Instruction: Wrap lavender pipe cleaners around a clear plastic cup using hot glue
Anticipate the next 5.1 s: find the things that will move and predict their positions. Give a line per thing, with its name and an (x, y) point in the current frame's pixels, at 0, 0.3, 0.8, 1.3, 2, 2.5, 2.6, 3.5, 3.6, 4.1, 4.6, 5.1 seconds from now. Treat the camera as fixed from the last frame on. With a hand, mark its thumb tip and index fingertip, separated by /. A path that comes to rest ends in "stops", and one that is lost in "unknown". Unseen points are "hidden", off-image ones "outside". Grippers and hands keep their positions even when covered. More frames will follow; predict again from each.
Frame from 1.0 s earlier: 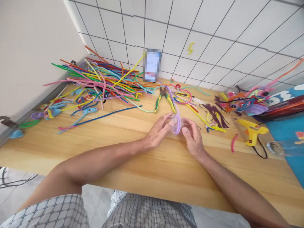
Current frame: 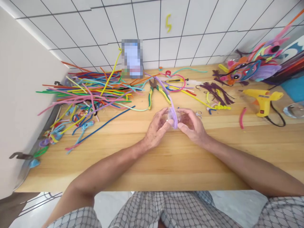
clear plastic cup: (172, 118) (173, 119) (172, 118) (172, 117) (169, 118) (171, 117) (170, 117) (169, 117) (168, 116) stops
lavender pipe cleaner: (174, 113) (174, 114) (171, 114) (168, 112) (171, 111) (175, 110) (175, 109) (177, 111) (175, 110) (173, 108) (176, 109) (173, 108)
left hand: (172, 120)/(168, 108) (173, 120)/(169, 108) (172, 118)/(168, 108) (173, 118)/(169, 110) (175, 128)/(165, 106) (176, 129)/(167, 106) (176, 127)/(168, 107) (173, 126)/(168, 108) (172, 125)/(168, 107) stops
right hand: (176, 123)/(177, 111) (176, 124)/(177, 112) (174, 125)/(176, 111) (174, 126)/(176, 110) (177, 125)/(176, 109) (174, 124)/(177, 109) (174, 125)/(177, 109) (180, 119)/(179, 114) (179, 116)/(179, 112) (173, 113)/(175, 109) (175, 113)/(173, 108) (173, 113)/(173, 108)

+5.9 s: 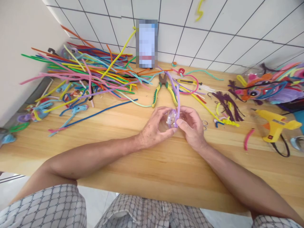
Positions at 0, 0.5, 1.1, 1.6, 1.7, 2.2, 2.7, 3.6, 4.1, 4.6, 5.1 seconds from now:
lavender pipe cleaner: (179, 111) (177, 113) (177, 114) (178, 113) (177, 113) (175, 117) stops
right hand: (176, 120)/(178, 110) (175, 121)/(175, 111) (175, 121)/(175, 110) (175, 122)/(180, 102) (176, 121)/(176, 106) (175, 121)/(174, 111) (175, 121)/(173, 111) (176, 120)/(174, 112) stops

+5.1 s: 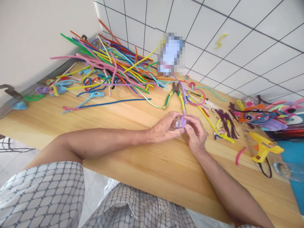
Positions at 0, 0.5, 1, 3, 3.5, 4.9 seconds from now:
lavender pipe cleaner: (183, 120) (186, 118) (187, 116) (186, 118) (187, 120) (191, 120)
yellow hot glue gun: (264, 146) (264, 146) (264, 146) hidden (235, 134) (221, 138)
right hand: (186, 125)/(183, 119) (185, 126)/(186, 116) (187, 126)/(189, 114) unknown

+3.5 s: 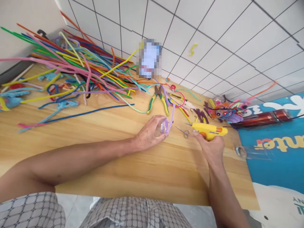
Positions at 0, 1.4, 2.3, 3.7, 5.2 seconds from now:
yellow hot glue gun: (209, 130) (196, 135) (198, 136) (200, 137) (201, 137)
left hand: (166, 134)/(167, 119) (167, 135)/(170, 121) (167, 135)/(175, 125) stops
right hand: (195, 132)/(200, 134) (184, 135)/(188, 132) (185, 135)/(188, 132) (186, 136)/(191, 132) (188, 136)/(192, 132)

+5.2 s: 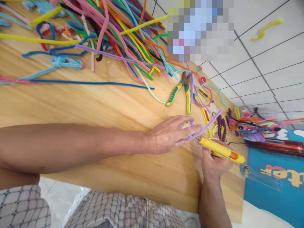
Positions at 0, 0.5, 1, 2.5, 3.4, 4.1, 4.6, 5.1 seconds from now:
clear plastic cup: (187, 127) (187, 127) (186, 127) (185, 133) (186, 133) (185, 132) stops
lavender pipe cleaner: (202, 130) (202, 131) (200, 131) (196, 133) (197, 128) (193, 130) stops
yellow hot glue gun: (221, 151) (221, 151) (220, 151) (244, 156) stops
right hand: (204, 144)/(209, 141) (204, 144)/(210, 142) (205, 144)/(212, 141) (205, 136)/(202, 123) (196, 129)/(195, 125) (192, 129)/(194, 125) stops

